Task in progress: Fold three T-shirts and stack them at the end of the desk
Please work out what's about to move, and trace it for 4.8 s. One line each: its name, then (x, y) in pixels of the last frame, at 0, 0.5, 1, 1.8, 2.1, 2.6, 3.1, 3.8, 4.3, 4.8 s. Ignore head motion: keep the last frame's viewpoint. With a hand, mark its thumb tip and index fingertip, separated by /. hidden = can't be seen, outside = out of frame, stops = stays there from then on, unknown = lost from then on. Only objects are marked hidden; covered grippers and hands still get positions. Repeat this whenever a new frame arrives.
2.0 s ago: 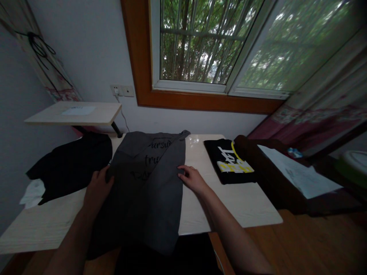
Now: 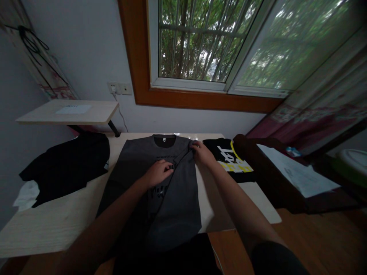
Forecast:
dark gray T-shirt: (159, 195) (163, 196) (148, 182) (148, 191) (142, 191) (140, 190) (138, 190) (136, 188) (138, 187) (145, 191)
left hand: (172, 171)/(173, 166) (189, 164)/(184, 161) (192, 163)/(190, 162) (144, 161)/(140, 163) (124, 170)/(122, 173) (122, 174)/(120, 175) (124, 178)/(122, 175) (114, 171)/(112, 168) (116, 171)/(111, 165) (125, 175)/(123, 169)
right hand: (196, 153)/(190, 148) (200, 150)/(197, 149) (195, 146)/(196, 141) (155, 129)/(154, 131) (130, 139)/(127, 137) (140, 149)/(134, 147) (128, 147)/(124, 147) (129, 142)/(131, 136) (159, 162)/(163, 155) (169, 191)/(167, 192)

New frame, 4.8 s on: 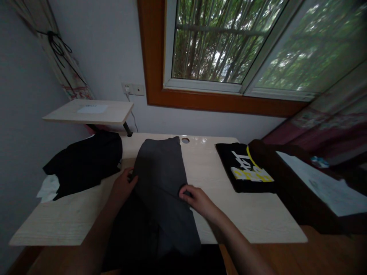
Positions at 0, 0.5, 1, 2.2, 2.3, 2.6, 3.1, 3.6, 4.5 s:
dark gray T-shirt: (158, 193) (180, 207) (179, 206) (177, 203) (178, 203) (178, 203) (179, 194) (174, 182) (175, 187)
left hand: (137, 175)/(135, 169) (154, 190)/(152, 181) (158, 190)/(152, 191) (158, 168)/(154, 158) (159, 169)/(155, 158) (160, 170)/(156, 155) (161, 153)/(157, 141) (159, 138)/(152, 128) (156, 155)/(154, 145)
right hand: (182, 195)/(180, 197) (213, 220)/(211, 219) (173, 163)/(165, 156) (189, 161)/(188, 154) (193, 162)/(195, 155) (195, 172)/(196, 163) (200, 160)/(196, 153) (195, 141)/(192, 134) (195, 163)/(194, 163)

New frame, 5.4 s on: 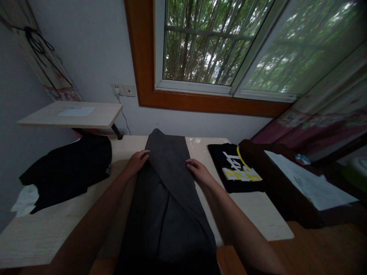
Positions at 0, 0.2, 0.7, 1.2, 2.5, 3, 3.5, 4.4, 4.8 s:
left hand: (148, 156)/(150, 151) (146, 156)/(150, 155) (147, 150)/(150, 149) (147, 149)/(149, 145) (166, 218)/(164, 212) (166, 210)/(164, 188) (149, 208)/(154, 204) (141, 248)/(146, 247) (135, 230)/(143, 220)
right hand: (188, 165)/(186, 162) (190, 174)/(187, 173) (189, 165)/(186, 164) (189, 160)/(187, 155) (173, 257)/(170, 225) (173, 233)/(171, 229) (187, 230)/(189, 223) (203, 257)/(201, 252) (199, 202)/(196, 202)

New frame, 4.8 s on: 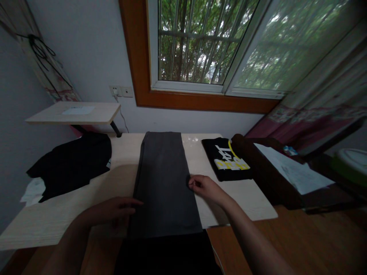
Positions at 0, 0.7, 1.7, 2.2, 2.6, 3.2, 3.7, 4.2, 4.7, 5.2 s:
dark gray T-shirt: (163, 182) (163, 168) (163, 177) (163, 179) (163, 180) (163, 181) stops
left hand: (135, 210)/(142, 204) (145, 155)/(142, 147) (143, 154)/(141, 144) (143, 158)/(142, 148) (142, 158)/(145, 153) (140, 159)/(148, 153) (153, 157)/(152, 149) (144, 157)/(143, 150) (141, 178)/(143, 169) (142, 191)/(145, 180)
right hand: (191, 187)/(189, 187) (158, 187)/(154, 185) (135, 199)/(131, 200) (138, 215)/(133, 216) (134, 219)/(131, 221) (129, 224)/(125, 228) (166, 158)/(168, 150) (180, 161)/(182, 153) (185, 170)/(185, 161) (186, 172)/(185, 164)

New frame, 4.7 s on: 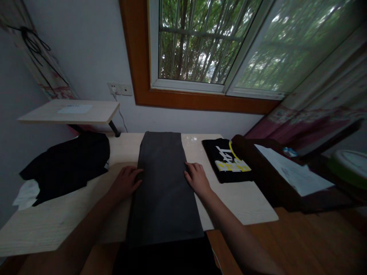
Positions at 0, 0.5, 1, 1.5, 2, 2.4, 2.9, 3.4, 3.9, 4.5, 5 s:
left hand: (140, 180)/(142, 170) (141, 194)/(144, 182) (134, 212)/(139, 211) (137, 195)/(135, 201) (141, 171)/(145, 163) (132, 170)/(135, 162) (159, 166)/(163, 155) (156, 163)/(155, 154) (141, 172)/(145, 164) (134, 180)/(142, 171) (137, 178)/(147, 174)
right hand: (186, 172)/(185, 163) (187, 174)/(185, 165) (187, 175)/(184, 172) (188, 179)/(187, 178) (184, 194)/(182, 178) (186, 194)/(183, 179) (174, 171)/(173, 160) (173, 169)/(175, 159) (185, 175)/(183, 165) (192, 179)/(187, 172) (191, 186)/(182, 182)

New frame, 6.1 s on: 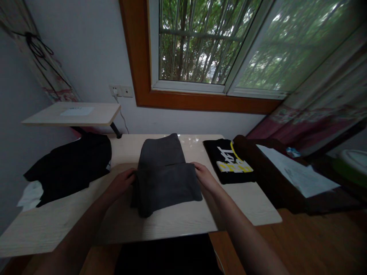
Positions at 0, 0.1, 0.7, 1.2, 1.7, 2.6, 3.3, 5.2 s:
dark gray T-shirt: (165, 175) (164, 175) (165, 181) (167, 186) (164, 184) (165, 197) (165, 197) (164, 189)
left hand: (136, 175)/(141, 174) (137, 175)/(139, 170) (136, 189)/(142, 175) (135, 200)/(152, 198) (141, 164)/(138, 159) (141, 185)/(139, 168) (149, 172)/(150, 161) (143, 155)/(139, 151)
right hand: (190, 169)/(186, 170) (188, 170)/(185, 169) (190, 184)/(188, 178) (191, 194)/(186, 191) (186, 162)/(186, 159) (190, 189)/(190, 179) (188, 167)/(188, 164) unknown

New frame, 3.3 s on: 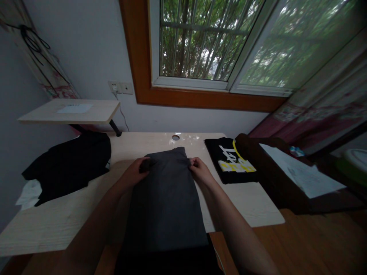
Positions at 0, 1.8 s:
dark gray T-shirt: (166, 197) (164, 188)
left hand: (149, 171)/(150, 160) (143, 154)/(139, 150)

